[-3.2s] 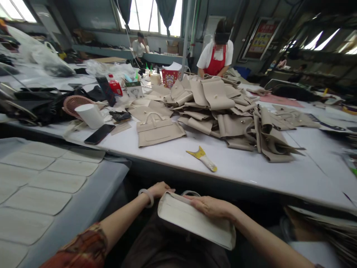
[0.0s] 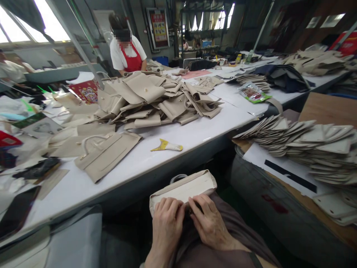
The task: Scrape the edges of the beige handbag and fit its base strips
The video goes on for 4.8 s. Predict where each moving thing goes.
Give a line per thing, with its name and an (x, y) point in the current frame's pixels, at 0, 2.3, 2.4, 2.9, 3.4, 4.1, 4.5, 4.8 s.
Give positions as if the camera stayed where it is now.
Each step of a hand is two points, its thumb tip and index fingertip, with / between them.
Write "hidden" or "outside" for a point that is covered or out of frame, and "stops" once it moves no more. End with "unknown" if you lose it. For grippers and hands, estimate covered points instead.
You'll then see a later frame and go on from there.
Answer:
beige handbag: (183, 194) (181, 197) (181, 197) (185, 201) (181, 200) stops
yellow scraper with taped handle: (167, 146) (221, 161) (221, 171) (227, 179) (234, 189) (227, 205) (216, 172) (212, 172)
left hand: (182, 205)/(183, 209) (138, 181)/(142, 181) (148, 170)/(152, 170) (224, 160)/(223, 182) (212, 187)/(223, 183) (213, 188)/(221, 182) (212, 182)/(221, 177) (209, 183)/(221, 174)
right hand: (195, 215)/(188, 200) (211, 160)/(210, 165) (212, 169)/(210, 175) unknown

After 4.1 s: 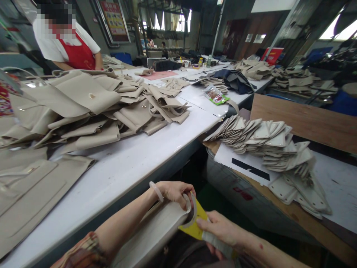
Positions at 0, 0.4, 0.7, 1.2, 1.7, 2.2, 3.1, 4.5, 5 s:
beige handbag: (153, 234) (151, 237) (152, 237) (154, 238) (153, 240) (153, 238) (153, 239) (160, 232) (162, 228)
yellow scraper with taped handle: (204, 229) (188, 192) (184, 192) (193, 193) (217, 213) (202, 229) (190, 232) hidden (178, 182)
left hand: (187, 215)/(195, 201) (185, 208)/(194, 196) (182, 209)/(194, 192) (180, 210)/(191, 201) (186, 211)/(191, 203) (186, 208)/(191, 195) (184, 205)/(193, 193) (186, 215)/(184, 178) (177, 190)/(178, 199)
right hand: (196, 219)/(199, 230) (183, 208)/(179, 187) (188, 208)/(179, 196) (187, 206)/(184, 197) (207, 216)/(209, 214) (193, 220)/(196, 234) (185, 218)/(187, 246) unknown

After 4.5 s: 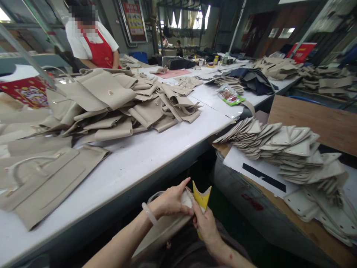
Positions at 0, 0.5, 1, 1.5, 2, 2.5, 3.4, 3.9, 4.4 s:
beige handbag: (163, 229) (165, 225) (165, 226) (163, 225) (158, 224) (158, 228) hidden hidden (144, 235)
yellow scraper with taped handle: hidden (184, 182) (188, 183) (196, 186) (194, 188) (195, 191) (152, 210) (120, 227) (118, 230)
left hand: (190, 216)/(190, 179) (182, 190)/(183, 199) (183, 191)/(182, 201) (182, 196)/(178, 177) (182, 194)/(184, 189) (182, 194)/(183, 196) unknown

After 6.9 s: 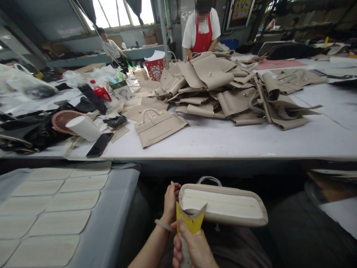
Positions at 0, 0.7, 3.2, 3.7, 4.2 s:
beige handbag: (222, 205) (227, 206) hidden hidden (213, 205)
yellow scraper with taped handle: (189, 226) (192, 226) (231, 145) stops
left hand: (172, 179)/(178, 182) (196, 179)/(195, 191) unknown
right hand: (180, 216)/(171, 226) (186, 212)/(176, 226) unknown

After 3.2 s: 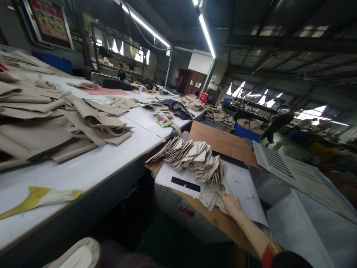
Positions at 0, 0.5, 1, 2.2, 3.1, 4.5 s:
beige base strip with studs: (215, 198) (217, 183) (106, 187) outside outside outside
beige base strip with studs: hidden hidden (139, 196) outside stops
right hand: (222, 200)/(224, 199) (226, 165)/(227, 165) (128, 179)/(130, 187) outside (65, 245)/(87, 248) (71, 245)/(88, 252)

